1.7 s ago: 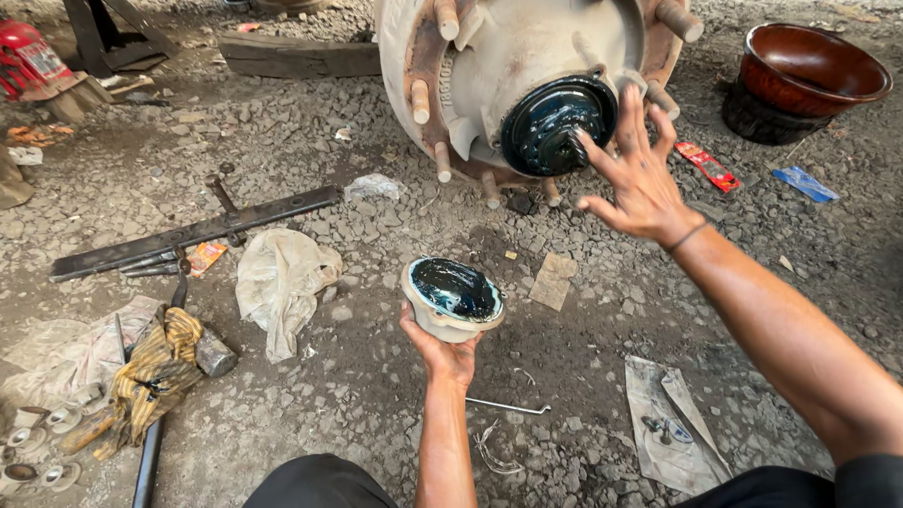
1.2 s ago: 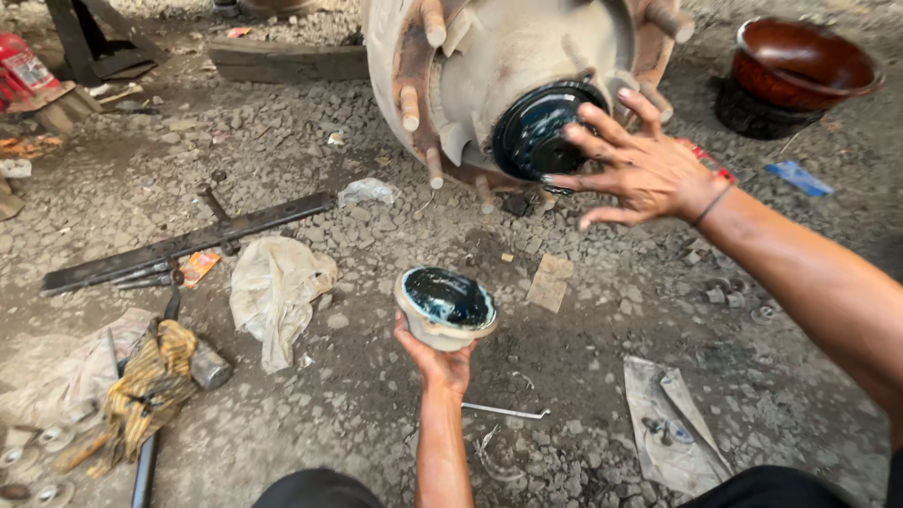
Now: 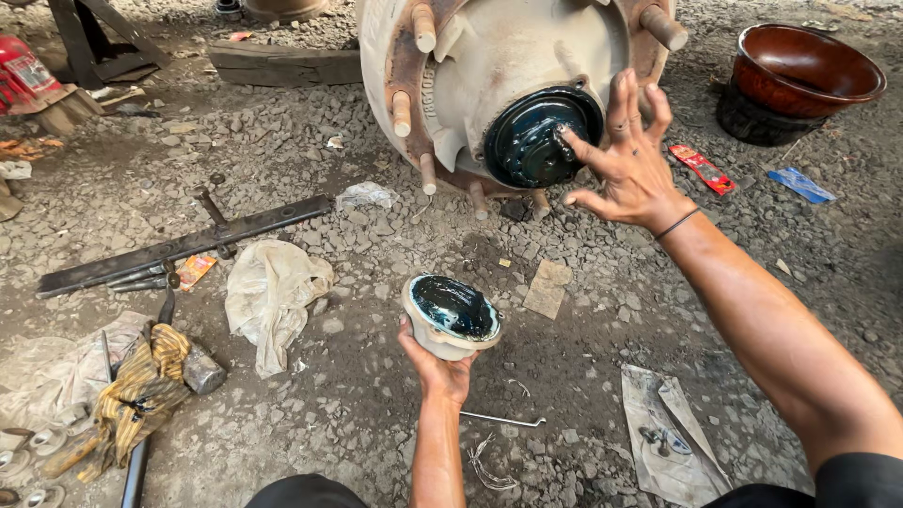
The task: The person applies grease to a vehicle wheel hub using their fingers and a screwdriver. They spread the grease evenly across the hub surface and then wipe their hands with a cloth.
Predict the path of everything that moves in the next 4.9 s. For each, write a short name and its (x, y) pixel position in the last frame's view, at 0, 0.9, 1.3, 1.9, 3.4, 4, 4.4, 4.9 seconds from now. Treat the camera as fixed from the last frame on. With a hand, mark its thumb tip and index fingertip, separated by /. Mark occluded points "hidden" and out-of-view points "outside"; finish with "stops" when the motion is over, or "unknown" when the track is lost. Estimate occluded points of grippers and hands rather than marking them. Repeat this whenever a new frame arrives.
left hand: (400, 325)/(432, 302) (400, 321)/(436, 291) (399, 321)/(431, 292) (407, 320)/(445, 293) (405, 326)/(439, 296) (401, 337)/(422, 302) (411, 344)/(416, 308) (411, 338)/(431, 308)
right hand: (568, 199)/(556, 134) (594, 213)/(592, 159) (555, 239)/(547, 190) (529, 352)/(484, 290) (521, 370)/(481, 300) (522, 381)/(493, 309) (505, 362)/(473, 303) (519, 360)/(476, 318)

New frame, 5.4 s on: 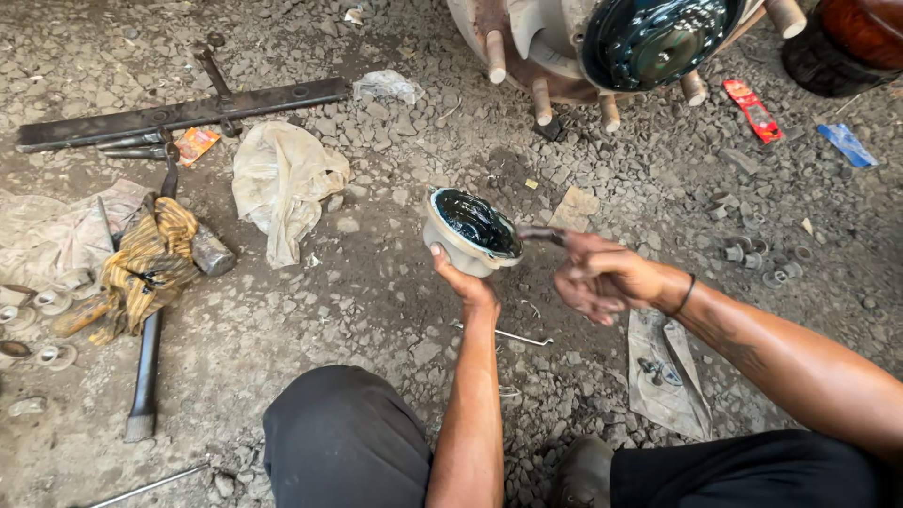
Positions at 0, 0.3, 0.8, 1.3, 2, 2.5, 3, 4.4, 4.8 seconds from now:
grease-filled metal hub cap: (471, 230) (479, 230) (481, 231) (476, 231) (308, 271) stops
yellow striped rag: (147, 262) (147, 262) (147, 262) (147, 262) (147, 262) (163, 248) (159, 234) (305, 255) (286, 319)
left hand: (433, 253)/(449, 225) (441, 249)/(461, 224) (448, 236)/(457, 222) (437, 248)/(461, 226) (267, 309)/(290, 303) (144, 241)/(77, 241) (170, 276)/(153, 266) (312, 204)/(292, 192) (260, 258)/(273, 278)
right hand: (576, 272)/(530, 233) (554, 305)/(517, 245) (570, 257)/(514, 229) (560, 289)/(537, 244) (496, 311)/(470, 283) (558, 349)/(537, 320) (513, 320)/(484, 283) (286, 284)/(276, 285) (291, 330)/(290, 315)

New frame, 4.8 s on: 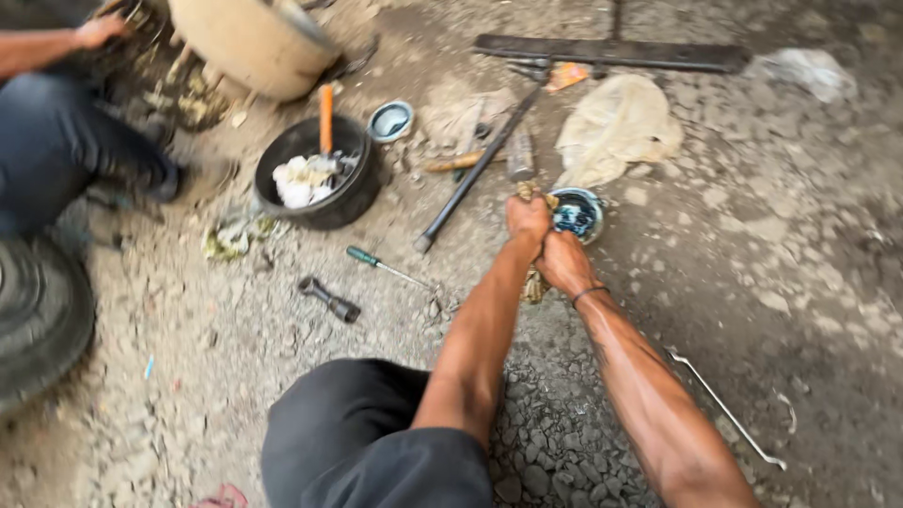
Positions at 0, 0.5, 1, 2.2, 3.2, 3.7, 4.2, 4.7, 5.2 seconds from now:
yellow striped rag: (531, 233) (531, 230) (558, 177) (516, 215) (519, 300) stops
white cloth: (301, 185) (301, 185) (301, 185) (301, 185) (301, 185) (299, 185) (389, 188) (557, 193) (490, 203)
left hand: (545, 177)/(544, 199) (499, 156)/(531, 168) (541, 125)/(561, 126) (433, 109)/(423, 100) (286, 230)/(277, 230) (321, 195)/(314, 192) unknown
right hand: (530, 246)/(537, 237) (579, 216)/(573, 204) (650, 176)/(598, 159) (537, 204)/(541, 200) (597, 317)/(601, 301) (570, 317)/(572, 293) (535, 225)/(545, 210) (576, 190)/(578, 165) (505, 219)/(503, 200)

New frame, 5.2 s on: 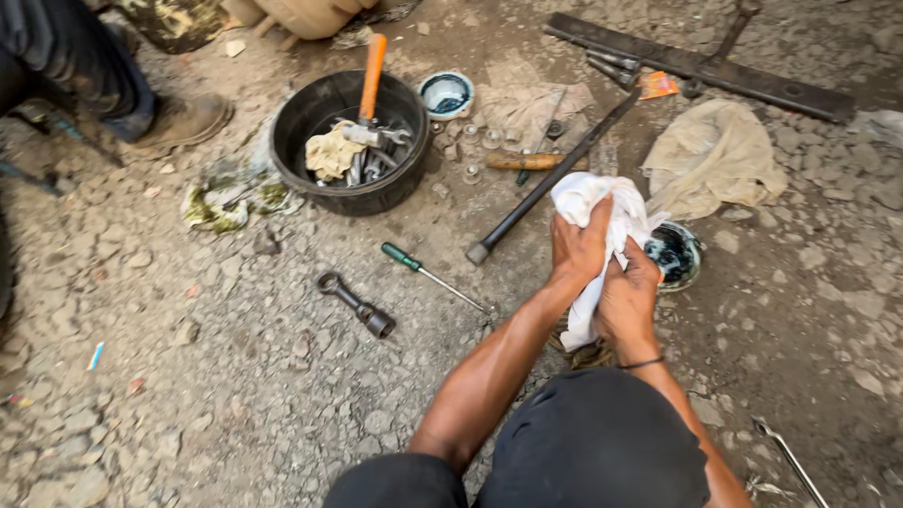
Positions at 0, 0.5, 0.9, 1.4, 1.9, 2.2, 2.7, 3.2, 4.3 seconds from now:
white cloth: (604, 233) (594, 242) (571, 281) (447, 367) (444, 360) (444, 360) (444, 360) hidden hidden
long flat screwdriver with dark handle: (542, 137) (542, 137) (542, 137) (542, 137) (542, 137) (542, 137) (545, 131) hidden outside
left hand: (606, 202)/(604, 197) (585, 220)/(615, 225) (575, 268)/(570, 259) (504, 368)/(464, 326) (457, 304)/(437, 303) (519, 186)/(512, 179) (529, 154)/(521, 147) (512, 149)/(504, 144) outside
right hand: (609, 251)/(608, 228) (785, 265)/(726, 210) (650, 265)/(606, 222) (604, 289)/(591, 280) (613, 342)/(608, 336) (632, 370)/(630, 359) (665, 418)/(664, 408) (637, 364)/(638, 357) outside

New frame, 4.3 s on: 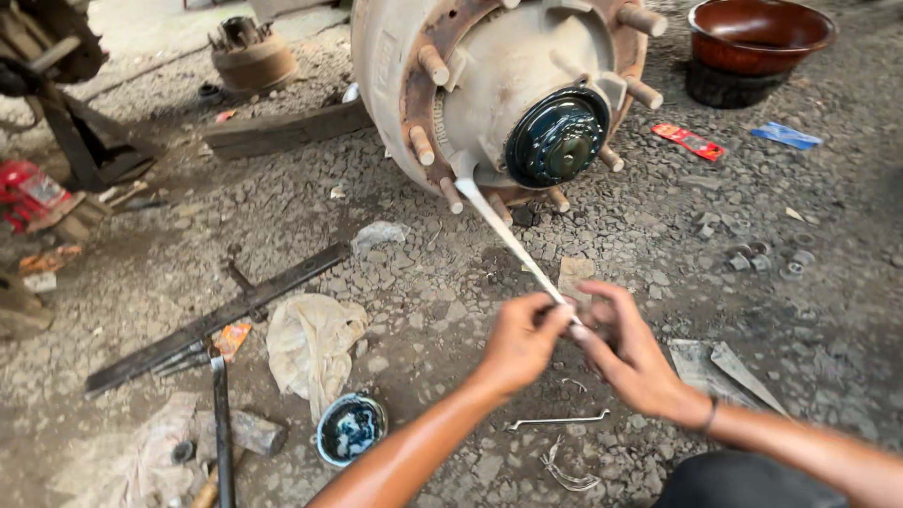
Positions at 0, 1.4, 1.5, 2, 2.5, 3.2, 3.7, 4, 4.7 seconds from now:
long flat screwdriver with dark handle: (536, 271) (642, 244) (673, 212) (701, 148) (702, 137) (684, 213) (702, 156) (695, 166) (676, 207)
left hand: (566, 307)/(573, 307) (682, 259)/(694, 271) (708, 222)/(723, 239) (735, 141)/(757, 157) (746, 136)/(765, 141) (700, 219)/(723, 223) (734, 156)/(756, 160) (723, 166)/(743, 169) (698, 210)/(717, 220)
right hand: (578, 340)/(575, 295) (719, 302)/(721, 292) (753, 248)/(753, 243) (783, 145)/(773, 134) (760, 134)/(751, 125) (749, 244)/(740, 225) (778, 164)/(766, 161) (764, 179)/(749, 185) (741, 240)/(735, 214)

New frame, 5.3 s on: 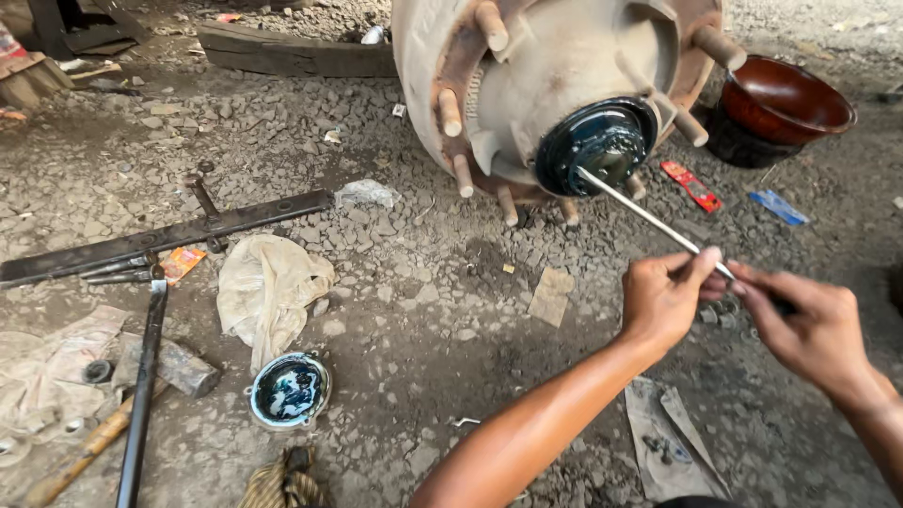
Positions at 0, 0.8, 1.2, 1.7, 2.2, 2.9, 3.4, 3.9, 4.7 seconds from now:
long flat screwdriver with dark handle: (687, 244) (616, 247) (633, 258) (649, 300) (628, 310) (653, 311) (650, 232) hidden hidden
left hand: (717, 259)/(726, 273) (647, 276)/(638, 288) (651, 275)/(648, 287) (673, 322)/(657, 334) (652, 322)/(622, 337) (675, 314)/(645, 333) (665, 230)/(655, 282) (380, 77)/(403, 118) (286, 104)/(303, 142)
right hand: (742, 289)/(739, 270) (636, 308)/(633, 293) (649, 318)/(649, 299) (666, 366)/(655, 349) (645, 367)/(630, 353) (683, 357)/(657, 342) (701, 297)/(701, 280) unknown

